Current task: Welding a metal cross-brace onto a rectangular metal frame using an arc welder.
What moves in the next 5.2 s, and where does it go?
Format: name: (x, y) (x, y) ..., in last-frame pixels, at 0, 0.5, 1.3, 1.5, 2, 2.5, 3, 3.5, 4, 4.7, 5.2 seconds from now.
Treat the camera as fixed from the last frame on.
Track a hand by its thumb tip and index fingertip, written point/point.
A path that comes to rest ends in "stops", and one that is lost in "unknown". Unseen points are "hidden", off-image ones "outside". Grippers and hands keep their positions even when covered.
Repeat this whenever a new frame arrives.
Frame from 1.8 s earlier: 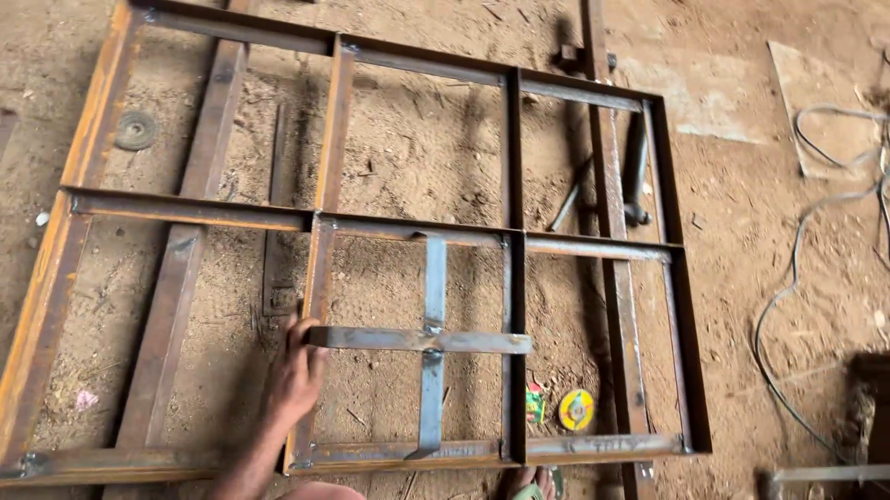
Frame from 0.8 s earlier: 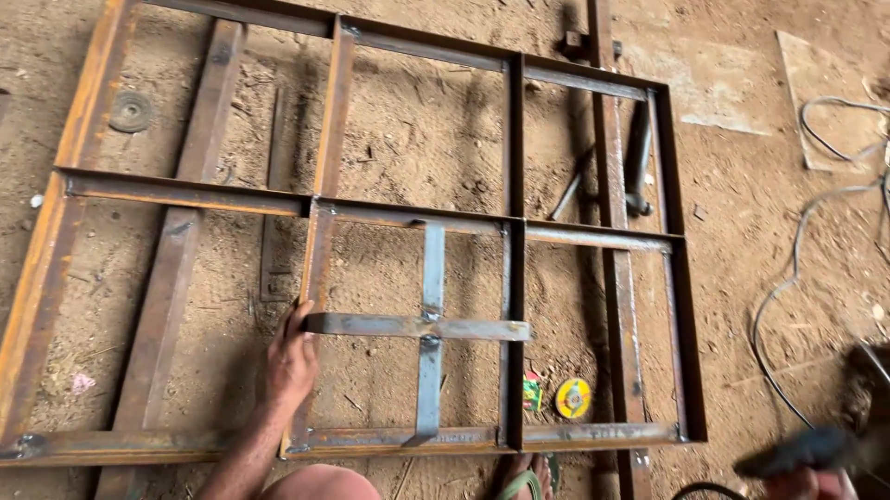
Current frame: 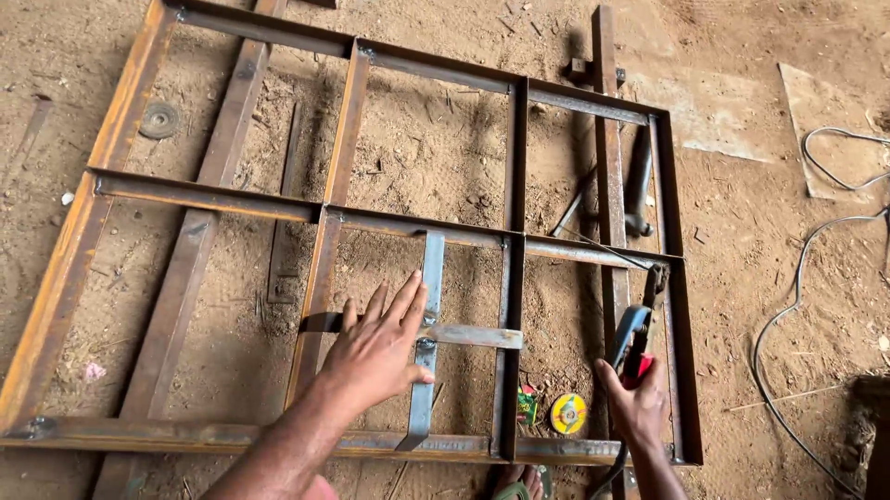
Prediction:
electrode holder with red handle, blue lever and welding rod: (640, 336) (655, 402) (582, 355) (581, 347) (576, 364) (563, 358) (558, 359) (554, 362) (553, 360) (548, 361) (561, 354)
cross-shaped flat steel brace: (427, 333) (431, 319) (433, 324) (434, 322) (422, 331) (414, 332) (407, 335) (403, 334) stops
left hand: (429, 384)/(420, 285) (436, 393)/(429, 301) (440, 402)/(431, 309) (440, 401)/(432, 310) (433, 404)/(429, 308) (434, 404)/(424, 311) (433, 404)/(425, 307) stops
right hand: (604, 366)/(636, 366) (664, 422)/(684, 402) (575, 414)/(611, 341) (577, 414)/(610, 345) (574, 426)/(598, 358) (560, 418)/(591, 348) (558, 418)/(587, 347) (556, 418)/(587, 352) (555, 417)/(584, 351) (550, 418)/(580, 352) (560, 412)/(590, 345)

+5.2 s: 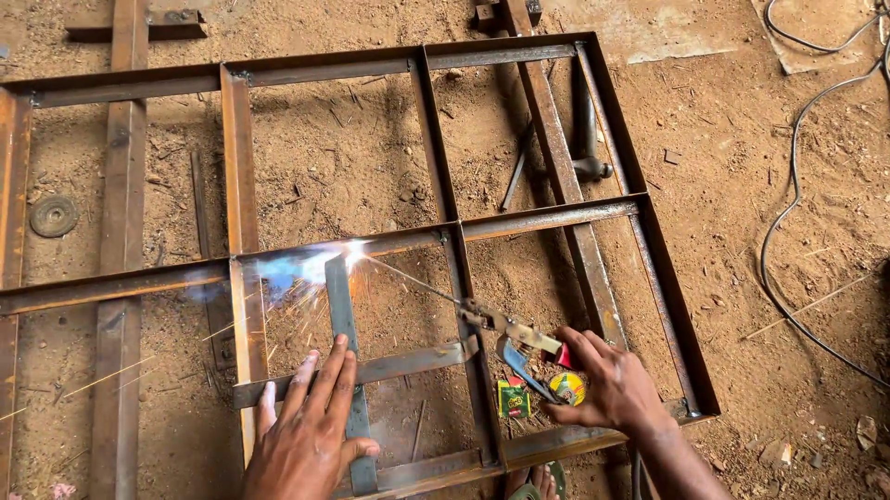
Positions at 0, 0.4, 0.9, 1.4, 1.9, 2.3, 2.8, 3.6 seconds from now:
electrode holder with red handle, blue lever and welding rod: (533, 344) (524, 347) (522, 348) (522, 348) (518, 346) stops
right hand: (543, 410)/(564, 325) (539, 414)/(556, 329) (536, 412)/(552, 332) (534, 413)/(550, 333) (534, 411)/(551, 330) (530, 413)/(550, 332) (525, 415)/(547, 334) (518, 411)/(542, 332)

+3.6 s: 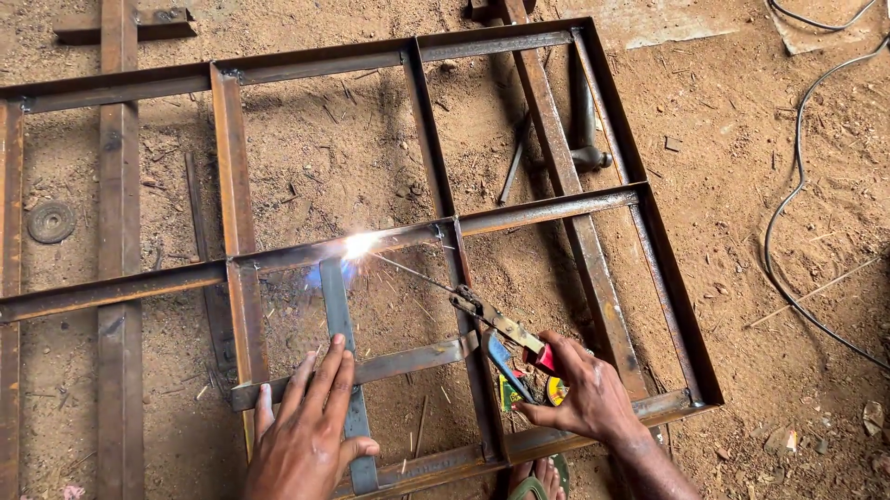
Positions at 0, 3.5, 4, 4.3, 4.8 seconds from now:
electrode holder with red handle, blue lever and welding rod: (517, 340) outside outside outside outside
cross-shaped flat steel brace: (345, 374) (355, 321) (363, 345) (367, 348) (368, 351)
left hand: (378, 448)/(349, 345) (253, 356)/(244, 346) (271, 371)/(262, 370) (274, 367)/(253, 372) (282, 369)/(252, 407)
right hand: (519, 410)/(542, 329) outside outside outside outside

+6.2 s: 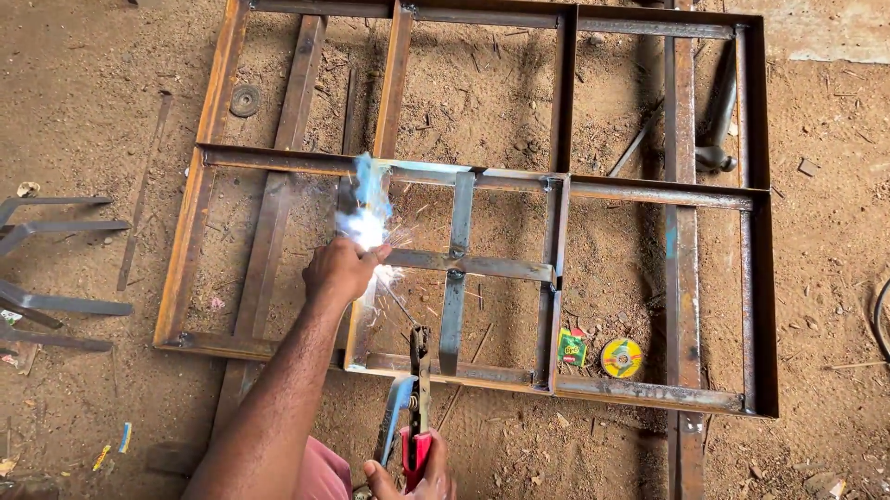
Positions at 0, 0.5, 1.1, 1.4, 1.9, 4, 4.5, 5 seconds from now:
electrode holder with red handle, blue lever and welding rod: (417, 404) (418, 403) (417, 404) (419, 404) (417, 404) hidden hidden (426, 388)
cross-shaped flat steel brace: (456, 262) (455, 261) (457, 262) (456, 263) (455, 262) (457, 235) (458, 251) (463, 265)
left hand: (390, 252)/(362, 271) (389, 252)/(363, 270) (389, 252)/(362, 271) (389, 252)/(362, 273) (389, 252)/(362, 267) (396, 225)/(364, 234) (397, 239)/(356, 219) (395, 248)/(354, 223)

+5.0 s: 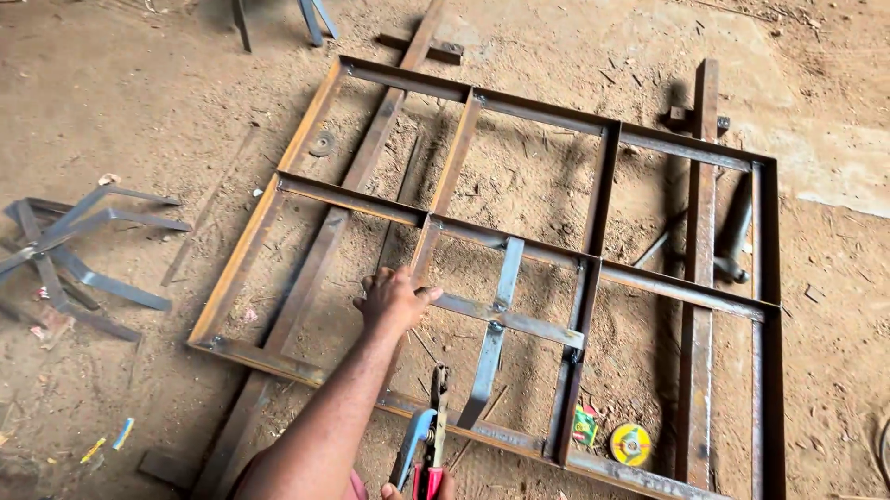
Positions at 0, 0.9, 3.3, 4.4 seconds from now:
electrode holder with red handle, blue lever and welding rod: (432, 439) (430, 444) outside outside
cross-shaped flat steel brace: (498, 317) (495, 317) (517, 331) (509, 342)
left hand: (442, 291)/(406, 264) (437, 294)/(399, 266) (527, 360)/(516, 380) (524, 354)/(512, 356)
right hand: (392, 493)/(434, 472) (386, 494)/(424, 474) outside outside

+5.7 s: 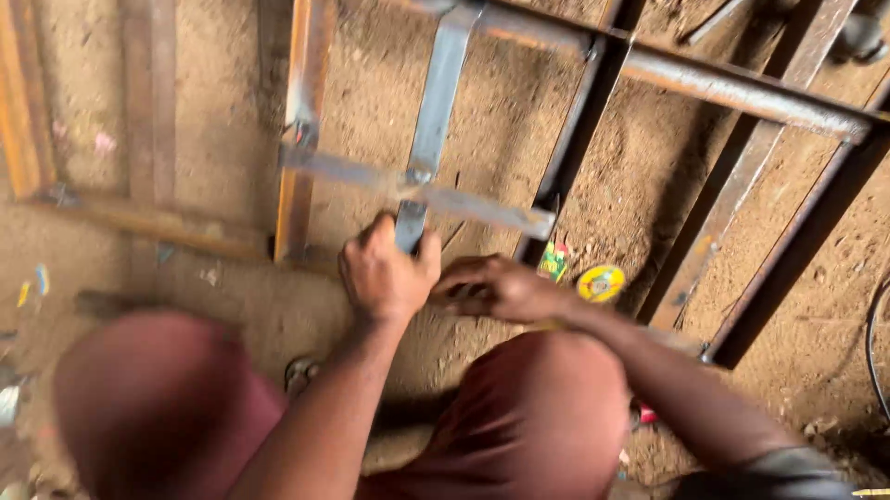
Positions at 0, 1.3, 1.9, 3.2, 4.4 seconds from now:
electrode holder with red handle, blue lever and welding rod: (648, 415) (648, 415) (648, 415) (733, 363) outside
cross-shaped flat steel brace: (416, 192) (414, 202) (405, 206) (399, 210) (401, 212)
right hand: (454, 313)/(437, 290) (399, 278)/(400, 257) (421, 296)/(424, 269) (645, 377)/(652, 376) (745, 499)/outside

